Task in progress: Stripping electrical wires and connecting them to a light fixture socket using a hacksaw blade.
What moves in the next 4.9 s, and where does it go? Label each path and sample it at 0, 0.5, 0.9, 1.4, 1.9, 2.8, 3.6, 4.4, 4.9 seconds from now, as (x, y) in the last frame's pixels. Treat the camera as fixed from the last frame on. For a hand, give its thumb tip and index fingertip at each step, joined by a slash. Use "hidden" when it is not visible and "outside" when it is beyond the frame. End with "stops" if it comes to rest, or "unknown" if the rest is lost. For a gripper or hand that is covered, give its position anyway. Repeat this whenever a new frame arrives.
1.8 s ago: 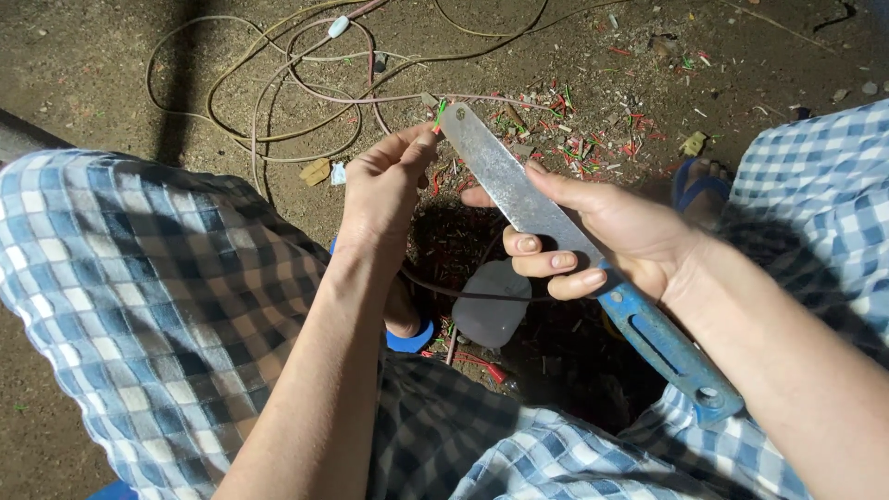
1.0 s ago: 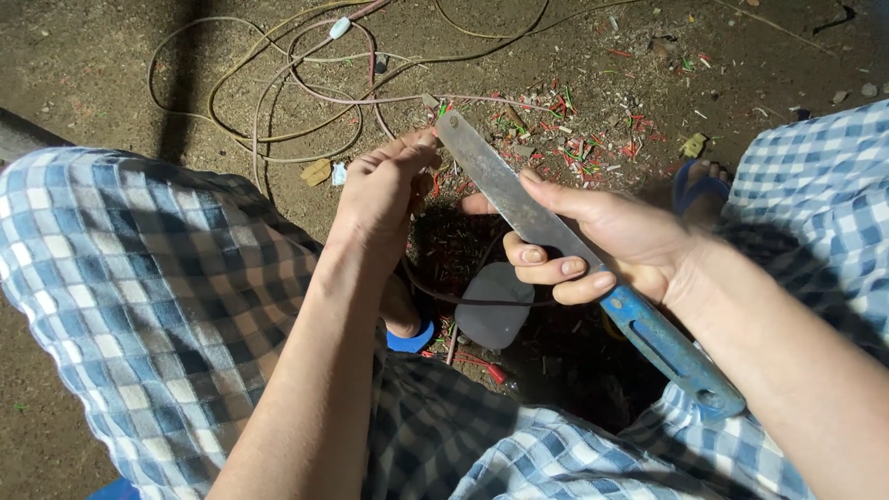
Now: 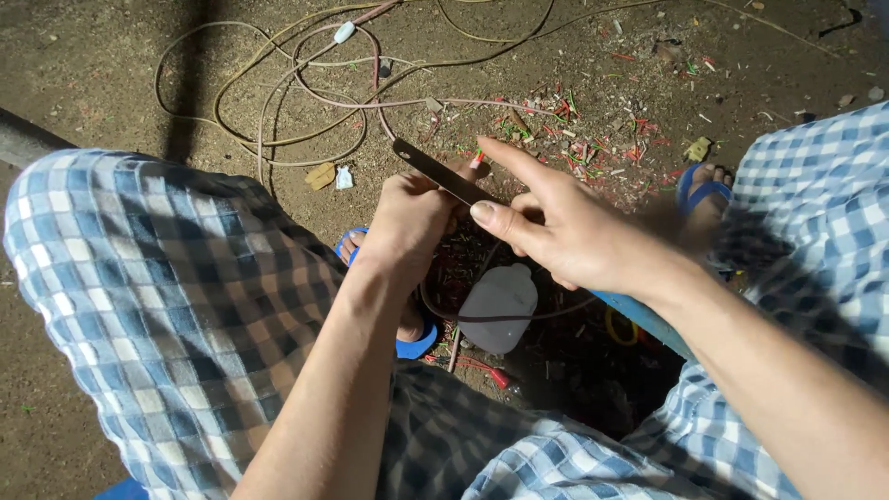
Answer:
blue-handled blade: (497, 206) (552, 260) (553, 254) (552, 252) (536, 209) (708, 162) (581, 205) (572, 226) (572, 223)
pink cable with red and green wire ends: (438, 314) (435, 316) (431, 320) (432, 322) (448, 318) (473, 300) (479, 297) (482, 289) (482, 284)
left hand: (469, 170)/(475, 190) (464, 185)/(479, 185) (465, 189)/(468, 184) (463, 189)/(469, 180) (471, 171)/(488, 180) (495, 169)/(516, 175) (521, 188)/(522, 193) (517, 192)/(512, 180) (528, 195)/(516, 184)
right hand: (481, 211)/(481, 135) (492, 197)/(480, 151) (500, 196)/(480, 158) (500, 196)/(482, 166) (505, 198)/(486, 163) (717, 19)/(686, 54) (526, 160)/(549, 175) (517, 174)/(536, 182) (519, 173)/(544, 186)

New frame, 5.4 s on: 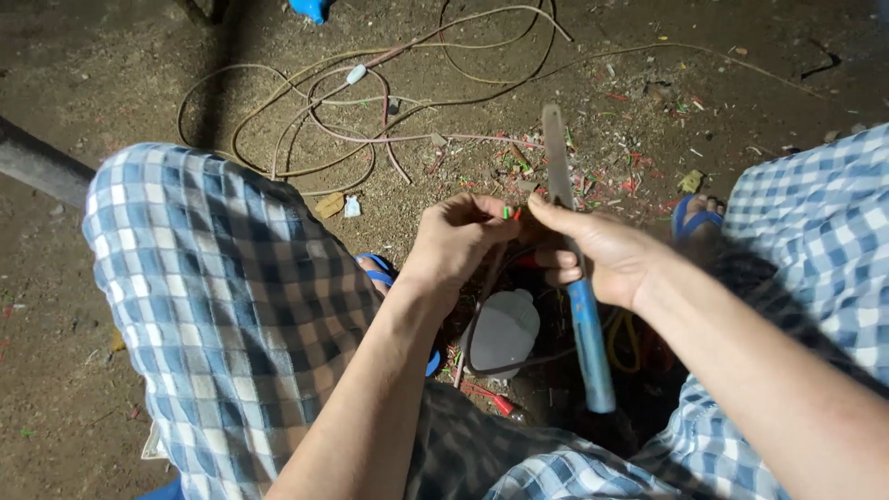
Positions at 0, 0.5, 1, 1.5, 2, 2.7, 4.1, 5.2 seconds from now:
blue-handled blade: (574, 261) (563, 283) (561, 281) (548, 271) (548, 274) (581, 277) (574, 297) (569, 298)
pink cable with red and green wire ends: (481, 303) (514, 295) (527, 286) (523, 282) (521, 295) (548, 301) (559, 319) (549, 315)
left hand: (515, 225)/(503, 218) (486, 190)/(484, 193) (486, 189)/(488, 197) (484, 178)/(486, 183) (484, 182)/(472, 181) (494, 178)/(478, 177) (439, 174)/(428, 179) (479, 207)/(453, 197)
right hand: (528, 201)/(543, 222) (508, 236)/(526, 245) (509, 227)/(526, 244) (507, 211)/(519, 231) (500, 212)/(516, 236) (520, 203)/(535, 243) (527, 240)/(538, 262) (537, 248)/(531, 260)

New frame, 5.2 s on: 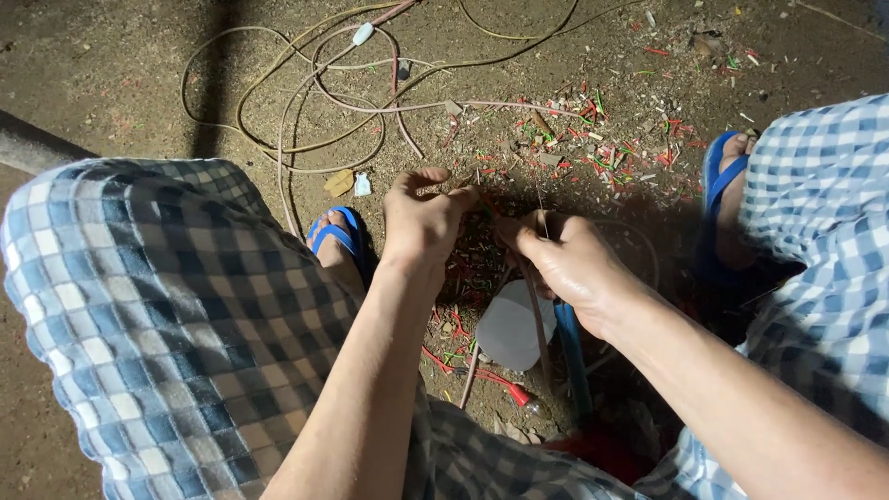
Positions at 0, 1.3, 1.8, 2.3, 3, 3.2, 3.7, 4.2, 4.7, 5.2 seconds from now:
blue-handled blade: (558, 292) (560, 278) (566, 265) (568, 265) (563, 265) (567, 264) (566, 268) (565, 273) (558, 277) (558, 284)
pink cable with red and green wire ends: (536, 308) (551, 313) (549, 306) (553, 302) (559, 302) (559, 299) (552, 301) (553, 304) (534, 305) (535, 305)
left hand: (469, 189)/(443, 177) (484, 193)/(438, 175) (476, 180)/(449, 181) (485, 183)/(460, 171) (443, 172)/(424, 175) (451, 177)/(440, 182) (484, 191)/(454, 189) (432, 171)/(413, 174) (479, 192)/(461, 191) (500, 213)/(475, 197)
right hand: (527, 236)/(520, 249) (518, 221)/(528, 232) (514, 226)/(525, 224) (516, 217)/(520, 221) (502, 213)/(509, 231) (518, 216)/(524, 230) (516, 223)/(525, 224) (510, 227)/(519, 237) (515, 235)/(523, 235) (531, 237)/(542, 234)

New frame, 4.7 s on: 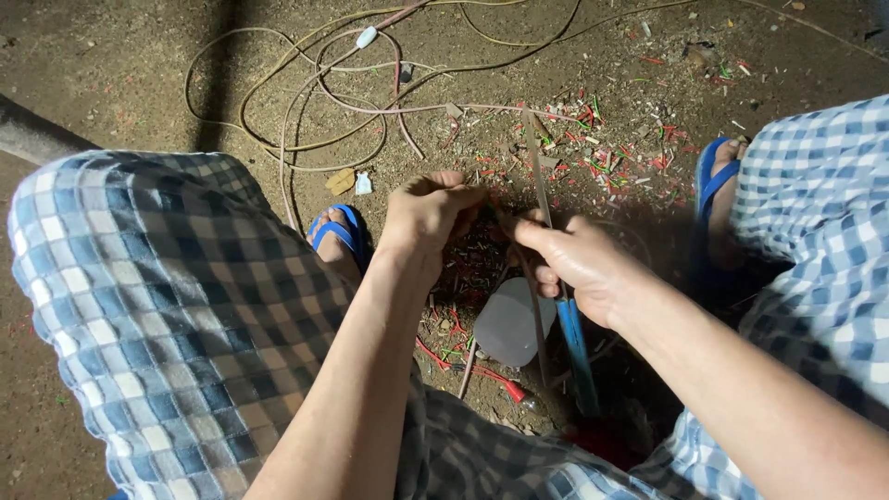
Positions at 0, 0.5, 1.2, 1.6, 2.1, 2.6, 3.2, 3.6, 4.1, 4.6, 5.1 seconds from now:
blue-handled blade: (558, 275) (558, 283) (561, 274) (573, 258) (565, 264) (538, 244) (529, 206) (530, 214) (516, 236) (503, 272) (527, 259)
pink cable with red and green wire ends: (535, 303) (535, 303) (536, 288) (544, 272) (516, 294) (482, 298) (463, 287) (452, 291) (441, 303) (469, 286) (491, 262)
left hand: (481, 189)/(463, 188) (502, 211)/(477, 194) (504, 198)/(476, 187) (473, 199)/(480, 203) (524, 228)/(521, 231) (506, 203)/(516, 207) (510, 160)/(506, 201) (504, 174)/(494, 216) (488, 183)/(494, 226) (498, 159)/(505, 174) (484, 159)/(479, 153)
right hand: (516, 232)/(525, 233) (532, 235)/(543, 232) (523, 217)/(535, 223) (524, 195)/(537, 214) (516, 202)/(539, 214) (496, 177)/(521, 202) (515, 169)/(532, 199) (511, 183)/(526, 196) (505, 187)/(516, 200) (501, 195)/(525, 214) (502, 195)/(508, 204)

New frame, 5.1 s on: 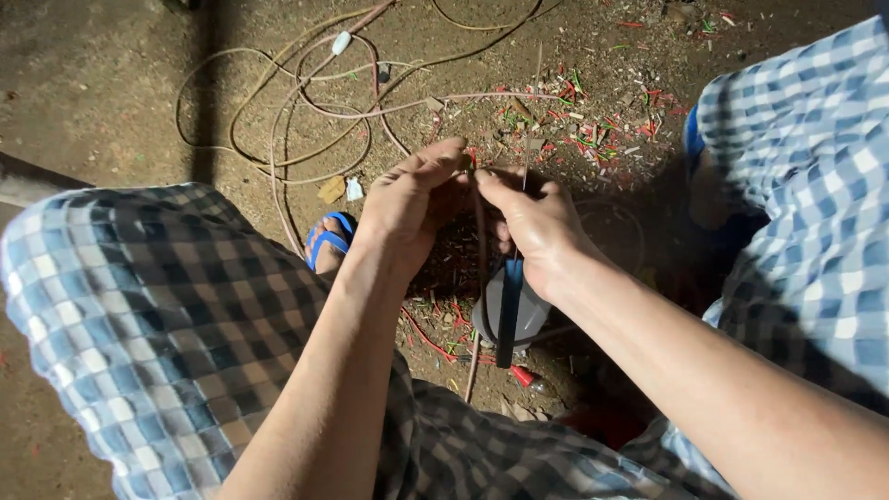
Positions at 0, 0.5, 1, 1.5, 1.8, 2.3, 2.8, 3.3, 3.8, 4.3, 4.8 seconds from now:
blue-handled blade: (517, 243) (530, 254) (652, 202) (642, 210) (631, 222) (625, 229) (620, 232) (608, 234) (605, 217) (610, 222) (592, 229)
pink cable with red and green wire ends: (482, 250) (499, 255) (618, 208) (609, 219) (602, 225) (591, 229) (586, 236) (576, 240) (576, 252) (590, 259) (579, 264)
white light bulb with black socket: (508, 306) (508, 306) (508, 306) (532, 300) (528, 302) (525, 296) (500, 321) (508, 333) (511, 249) (501, 234) (525, 246)
left hand: (458, 150)/(455, 144) (457, 184)/(450, 184) (514, 273)/(499, 270) (540, 328)/(501, 284) (550, 300)/(514, 260) (561, 283)/(540, 257) (540, 308)/(509, 275) (519, 285)/(504, 280) (533, 222)/(519, 197) (509, 215)/(504, 165) (498, 223)/(498, 191)
right hand: (483, 183)/(492, 190) (486, 195)/(502, 203) (672, 117)/(658, 130) (639, 136)/(631, 142) (623, 150)/(616, 156) (610, 161)/(608, 166) (602, 165)/(600, 172) (578, 169)/(586, 181) (558, 153)/(565, 180) (555, 169)/(550, 185) (536, 179)/(529, 195)

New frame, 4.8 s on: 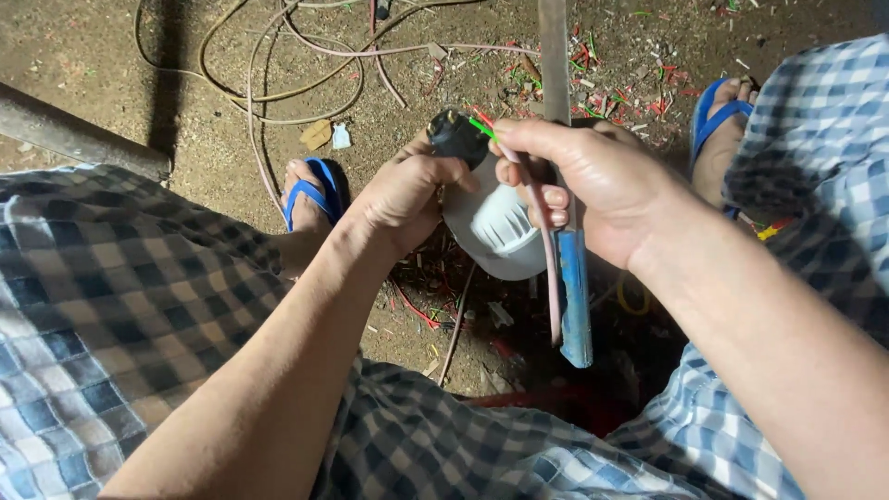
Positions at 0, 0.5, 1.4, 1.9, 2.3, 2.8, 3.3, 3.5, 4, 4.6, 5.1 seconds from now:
blue-handled blade: (564, 194) (545, 205) (547, 206) (549, 213) (543, 213) (542, 213) (555, 199) (554, 199) (550, 199) (551, 199) (555, 210)
pink cable with red and green wire ends: (546, 233) (530, 244) (533, 252) (534, 255) (524, 255) (522, 255) (539, 251) (536, 250) (533, 256) (532, 255) (514, 252)
white light bulb with black socket: (489, 211) (496, 226) (495, 234) (498, 240) (488, 231) (483, 220) (469, 195) (463, 185) (462, 190) (473, 204) (479, 204)
left hand: (464, 185)/(468, 148) (462, 198)/(478, 165) (462, 209)/(483, 178) (465, 208)/(489, 178) (468, 200)/(484, 167) (469, 197)/(498, 134) (446, 191)/(487, 133) (457, 177)/(489, 129) (469, 175)/(484, 142) (464, 182)/(489, 138) (470, 185)/(499, 145)
right hand: (505, 130)/(497, 150) (489, 143)/(484, 168) (495, 150)/(488, 171) (496, 148)/(495, 165) (494, 145)/(497, 171) (493, 148)/(500, 172) (491, 163)/(490, 181) (495, 163)/(489, 172) (493, 170)/(492, 186) (490, 164)/(494, 127) (493, 168)/(505, 128)

